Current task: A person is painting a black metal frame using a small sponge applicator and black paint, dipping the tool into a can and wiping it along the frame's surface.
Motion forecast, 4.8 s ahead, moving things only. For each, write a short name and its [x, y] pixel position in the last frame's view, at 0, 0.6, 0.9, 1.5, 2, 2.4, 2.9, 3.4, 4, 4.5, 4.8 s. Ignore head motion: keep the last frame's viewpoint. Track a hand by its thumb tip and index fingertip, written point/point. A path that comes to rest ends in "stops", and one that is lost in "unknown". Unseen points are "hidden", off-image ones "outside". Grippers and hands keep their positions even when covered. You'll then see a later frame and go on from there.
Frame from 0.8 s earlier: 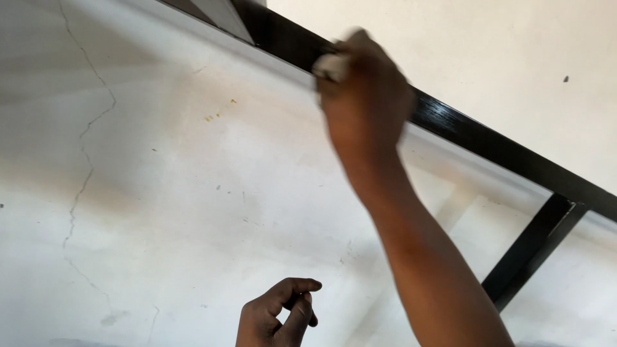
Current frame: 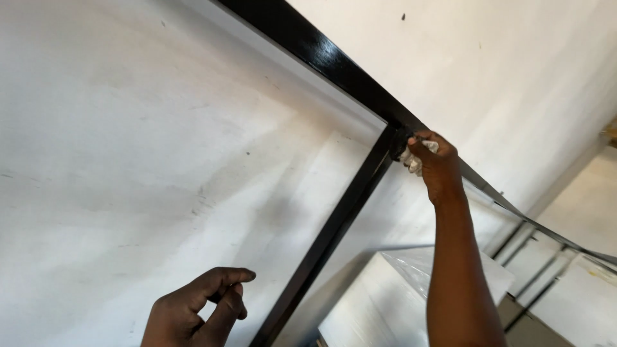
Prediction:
paint-stained white sponge applicator: [413, 154] [415, 169] [310, 254] [351, 203] outside outside outside outside outside outside outside
left hand: [235, 298]/[249, 285] [251, 309]/[265, 298] [251, 310]/[263, 300] [232, 327]/[242, 315] outside outside outside outside outside outside outside
right hand: [415, 138]/[417, 133] [409, 169]/[417, 158] [313, 263]/[311, 256] [355, 203]/[358, 200] outside outside outside outside outside outside outside

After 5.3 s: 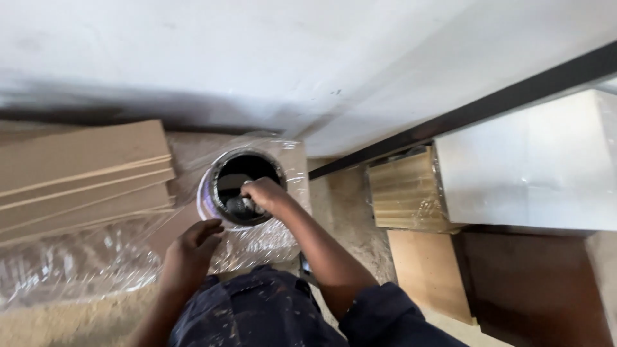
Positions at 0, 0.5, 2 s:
paint-stained white sponge applicator: [244, 203] [323, 196] [432, 108]
left hand: [217, 238]/[219, 224] [253, 241]/[261, 229] [367, 226]/[373, 219]
right hand: [245, 190]/[245, 201] [329, 190]/[323, 183] [435, 120]/[435, 122]

